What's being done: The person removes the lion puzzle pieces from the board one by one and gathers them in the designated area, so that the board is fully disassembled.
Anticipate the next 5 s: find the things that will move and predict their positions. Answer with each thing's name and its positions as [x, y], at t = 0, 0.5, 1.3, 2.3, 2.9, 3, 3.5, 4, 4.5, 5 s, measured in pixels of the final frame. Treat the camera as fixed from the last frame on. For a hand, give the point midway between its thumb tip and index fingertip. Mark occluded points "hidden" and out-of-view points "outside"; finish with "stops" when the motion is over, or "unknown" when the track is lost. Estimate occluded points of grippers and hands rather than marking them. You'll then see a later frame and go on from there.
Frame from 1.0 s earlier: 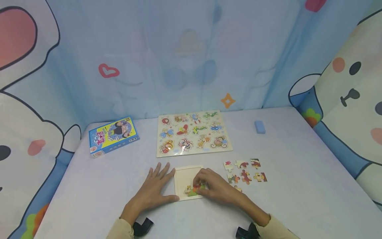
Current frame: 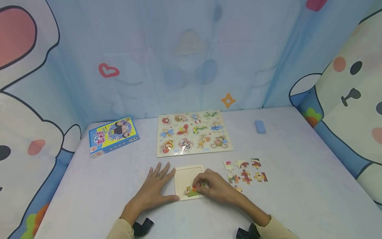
green and orange jigsaw edge piece: [191, 191] [196, 188] [251, 190] [253, 191] stops
right hand: [205, 185] [210, 181] [261, 183] [262, 184] [233, 183] [223, 184] [210, 185] stops

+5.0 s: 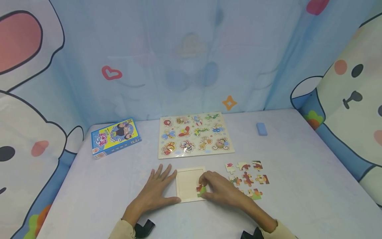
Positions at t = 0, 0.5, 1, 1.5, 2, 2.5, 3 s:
green and brown jigsaw corner piece: [201, 191] [201, 191] [202, 190] [201, 191] [210, 187] [239, 184] [262, 185]
right hand: [211, 188] [211, 188] [211, 188] [210, 188] [221, 185] [246, 181] [269, 183]

